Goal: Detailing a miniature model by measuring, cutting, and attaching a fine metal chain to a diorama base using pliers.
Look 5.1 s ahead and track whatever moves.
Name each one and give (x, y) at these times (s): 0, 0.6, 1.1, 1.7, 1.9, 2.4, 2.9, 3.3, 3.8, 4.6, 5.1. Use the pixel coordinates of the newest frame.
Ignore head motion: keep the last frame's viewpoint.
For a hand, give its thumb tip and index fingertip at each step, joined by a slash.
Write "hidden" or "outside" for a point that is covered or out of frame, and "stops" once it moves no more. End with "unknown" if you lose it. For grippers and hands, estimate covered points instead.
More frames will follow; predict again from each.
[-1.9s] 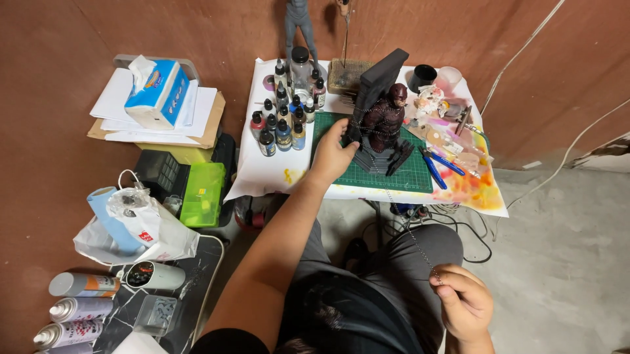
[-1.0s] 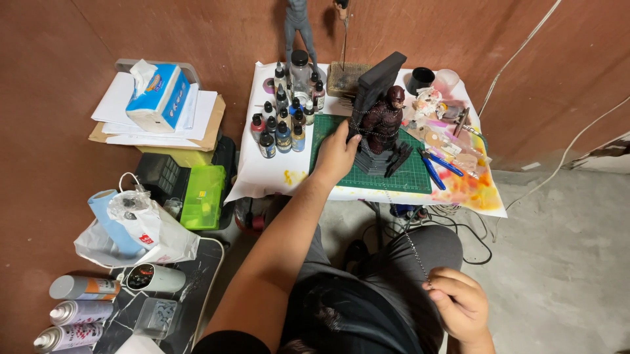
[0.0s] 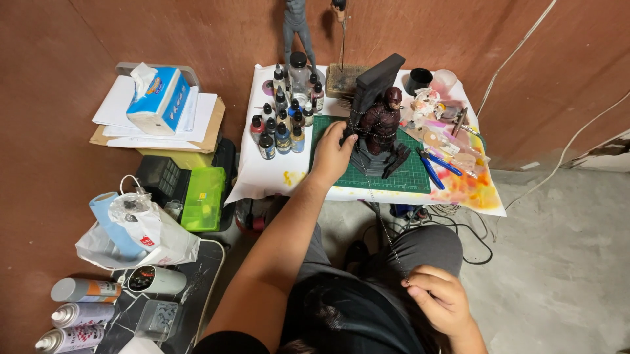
fine metal chain: (374, 200) (377, 200) (377, 200) (377, 199) (377, 199) (372, 202) (363, 201) (354, 196) (346, 189) (341, 163) (356, 149)
left hand: (354, 135)/(347, 122) (354, 135)/(346, 119) (344, 142)/(344, 118) (348, 143)/(344, 119) (346, 143)/(344, 119) (351, 163)/(356, 152) (354, 162)/(355, 155) (346, 158)/(348, 153) (326, 139)/(330, 130) (329, 128)/(333, 121) (343, 145)/(348, 135)
right hand: (411, 288)/(406, 286) (413, 291)/(408, 288) (414, 292)/(408, 289) (413, 291)/(408, 288) (413, 290)/(408, 288) (407, 282)/(402, 282) (394, 263)/(392, 266) (388, 257)/(385, 258) (379, 249)/(375, 245) (358, 218)/(352, 211) (370, 183)/(364, 181)

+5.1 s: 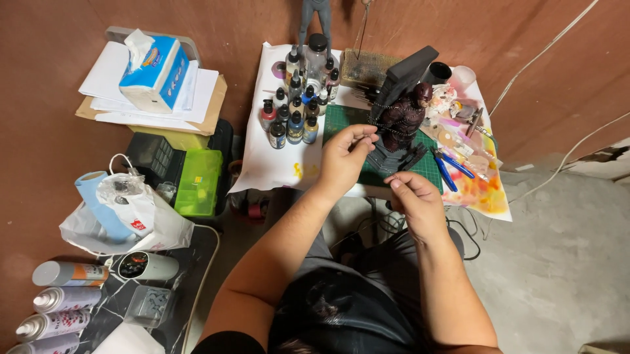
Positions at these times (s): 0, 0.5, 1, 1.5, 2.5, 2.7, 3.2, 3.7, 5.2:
fine metal chain: (382, 146) (394, 139) (390, 132) (418, 112) (434, 103) (435, 120) (463, 126) (472, 115) (446, 140)
left hand: (368, 140)/(375, 129) (372, 134)/(381, 123) (364, 115)/(369, 114) (386, 105)/(390, 101) (392, 83)/(415, 74) (398, 85)/(424, 80) (417, 87)/(425, 85) (421, 104)/(435, 82) (386, 103)/(391, 106)
right hand: (393, 182)/(387, 179) (417, 161)/(410, 158) (416, 151)/(409, 151) (465, 115)/(458, 115) (489, 90)/(483, 92) (495, 110)/(489, 110) (519, 125)/(510, 124) (551, 125)/(540, 130) (522, 161)/(513, 164)

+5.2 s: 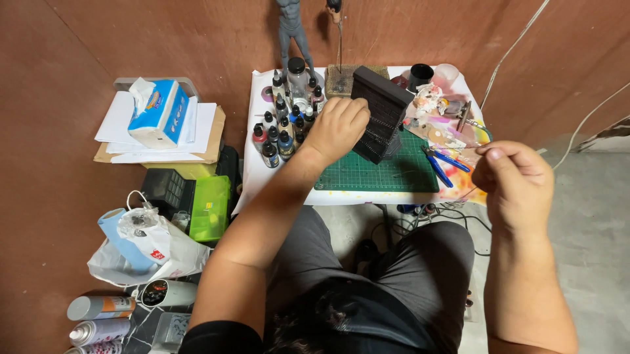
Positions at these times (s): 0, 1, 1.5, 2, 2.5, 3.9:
fine metal chain: (418, 140) (404, 121) (393, 124) (389, 123) (374, 141) (378, 134)
left hand: (360, 112)/(364, 115) (355, 108)/(359, 114) (359, 135)/(360, 126) (367, 121)/(358, 122) (368, 116)/(366, 117) (344, 115)/(356, 109)
right hand: (492, 150)/(484, 154) (447, 149)/(445, 125) (423, 153)/(424, 126) (422, 155)/(425, 126) (384, 193)/(379, 173) (439, 170)/(439, 151)

